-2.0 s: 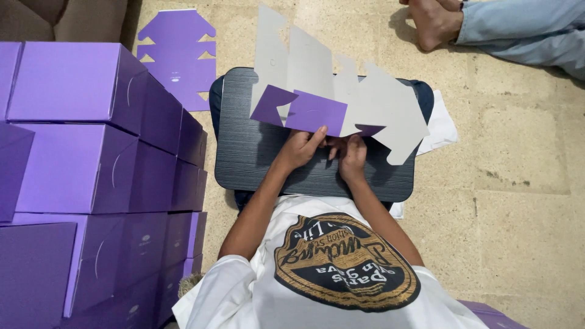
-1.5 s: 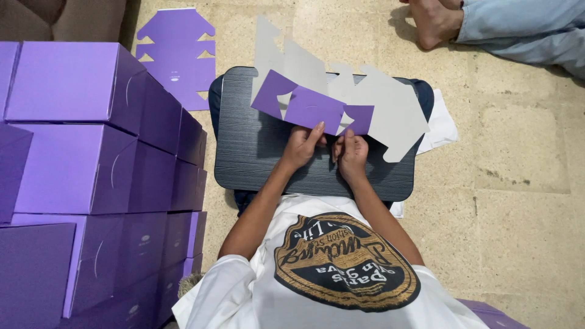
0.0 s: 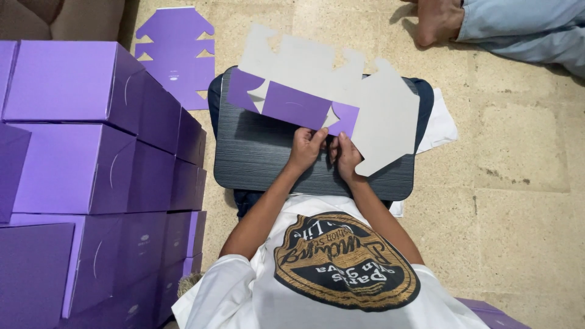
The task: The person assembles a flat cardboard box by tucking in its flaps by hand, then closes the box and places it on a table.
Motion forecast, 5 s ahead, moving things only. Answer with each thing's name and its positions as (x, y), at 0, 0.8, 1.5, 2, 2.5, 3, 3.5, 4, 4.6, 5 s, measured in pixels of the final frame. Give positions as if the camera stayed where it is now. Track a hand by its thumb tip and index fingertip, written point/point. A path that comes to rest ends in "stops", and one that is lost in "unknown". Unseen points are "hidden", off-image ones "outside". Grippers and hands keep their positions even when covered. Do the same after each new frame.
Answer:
purple and grey cardboard box blank: (327, 91) (329, 92) (311, 92) (309, 90) (308, 91) (308, 92) (305, 95) (309, 89) (309, 88) (302, 86)
left hand: (326, 129)/(326, 140) (328, 126)/(328, 142) (319, 119)/(320, 127) (321, 121)/(323, 129) (325, 121)/(329, 132) (325, 124)/(329, 134) (339, 132)/(336, 142) (332, 130)/(330, 139) (336, 132)/(334, 140) (323, 124)/(321, 137)
right hand: (344, 133)/(332, 147) (343, 131)/(333, 143) (342, 132)/(333, 133) (341, 131)/(333, 133) (354, 126)/(338, 130) (353, 127)/(342, 136) (347, 127)/(336, 146) (336, 130)/(330, 149) (341, 130)/(332, 143) (338, 132)/(331, 145)

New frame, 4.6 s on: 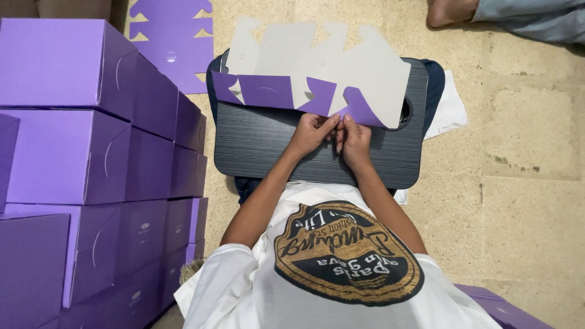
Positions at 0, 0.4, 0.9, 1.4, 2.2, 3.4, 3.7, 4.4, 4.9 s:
purple and grey cardboard box blank: (314, 71) (306, 69) (311, 64) (306, 65) (305, 63) (307, 55) (308, 54) (309, 57) (324, 65)
left hand: (341, 118)/(339, 126) (328, 110)/(326, 123) (333, 112)/(332, 125) (337, 113)/(334, 123) (323, 104)/(325, 112) (292, 95)/(303, 95) (292, 95)/(299, 98) (295, 94)/(306, 98) (325, 113)/(327, 95)
right hand: (347, 116)/(337, 130) (344, 118)/(336, 131) (344, 117)/(336, 129) (349, 117)/(338, 129) (341, 118)/(333, 132) (312, 141)/(324, 153) (330, 131)/(325, 147) (328, 125)/(323, 142) (347, 116)/(339, 128)

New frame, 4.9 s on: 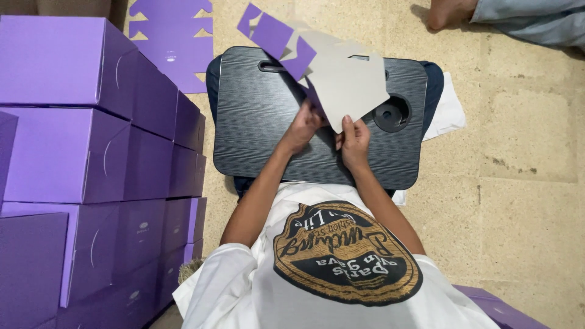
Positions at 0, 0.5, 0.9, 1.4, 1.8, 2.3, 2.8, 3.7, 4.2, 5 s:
purple and grey cardboard box blank: (324, 66) (367, 76) (365, 77) (372, 73) (370, 74) (361, 78) (362, 75) (364, 72) (360, 73) (365, 71)
left hand: (326, 113)/(328, 96) (333, 111)/(331, 113) (332, 110)/(329, 110) (343, 129)/(333, 98) (344, 122)/(342, 115) (335, 113)/(331, 110) (335, 113)/(333, 109) (330, 111)/(311, 84) (326, 108)/(311, 85) (329, 109)/(332, 115)
right hand: (347, 117)/(339, 128) (335, 119)/(330, 138) (346, 118)/(337, 133) (354, 116)/(359, 114) (352, 116)/(357, 112) (344, 113)/(349, 110) (347, 112)/(346, 113) (349, 108)/(345, 115) (341, 114)/(340, 120) (345, 112)/(344, 124)

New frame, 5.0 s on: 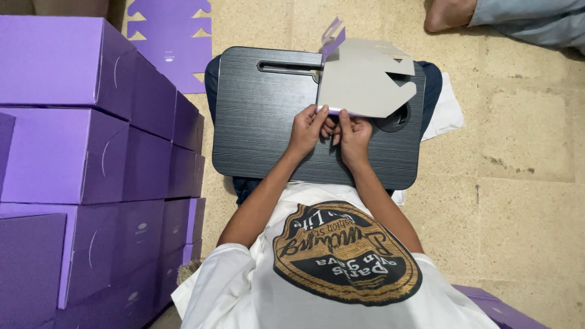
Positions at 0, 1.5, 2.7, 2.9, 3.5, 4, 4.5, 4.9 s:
purple and grey cardboard box blank: (362, 70) (360, 77) (347, 73) (347, 78) (341, 76) (337, 76) (333, 76) (331, 78)
left hand: (327, 107)/(330, 114) (331, 111)/(332, 129) (321, 109)/(325, 129) stops
right hand: (342, 111)/(341, 123) (337, 114)/(333, 135) (337, 116)/(333, 127) stops

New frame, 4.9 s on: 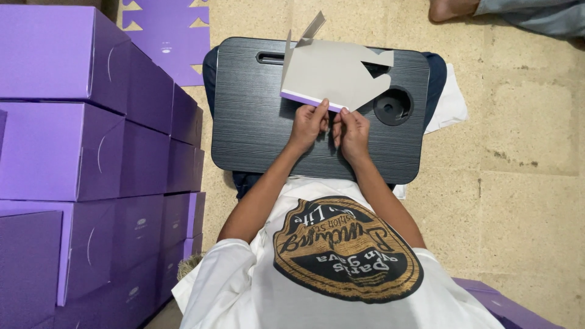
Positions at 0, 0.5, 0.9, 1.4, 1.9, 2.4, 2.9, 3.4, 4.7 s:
purple and grey cardboard box blank: (332, 69) (334, 65) (345, 59) (361, 61) (369, 63) (381, 67) (388, 72) (392, 100) (394, 107)
left hand: (327, 101)/(328, 119) (323, 101)/(327, 116) (327, 98)/(302, 89) (321, 105)/(315, 89) (320, 113)/(315, 90) (330, 115)/(323, 96) (348, 127)/(340, 125) (327, 108)/(333, 120) (341, 111)/(339, 124)
right hand: (345, 108)/(336, 120) (358, 105)/(343, 117) (341, 111)/(334, 123) (360, 112)/(350, 110) (352, 112)/(339, 108) (356, 108)/(348, 109) (365, 102)/(359, 104) (345, 108)/(347, 114) (342, 109)/(340, 129)

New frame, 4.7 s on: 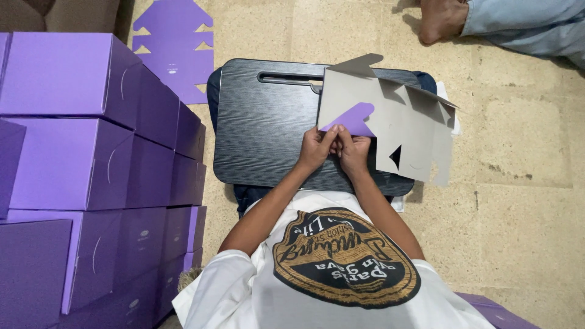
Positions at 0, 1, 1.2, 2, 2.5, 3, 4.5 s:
purple and grey cardboard box blank: (388, 122) (380, 117) (378, 116) (372, 114) (369, 110) (370, 112) (355, 101)
left hand: (338, 126)/(336, 138) (317, 120)/(328, 138) (314, 120)/(328, 136) (311, 117)/(325, 136) (326, 119)/(332, 138) (331, 121)/(335, 138) (313, 109)/(314, 112)
right hand: (339, 124)/(338, 143) (341, 125)/(334, 137) (340, 125)/(333, 137) (348, 123)/(334, 133) (346, 123)/(335, 136) (352, 123)/(336, 134) (337, 127)/(343, 118)

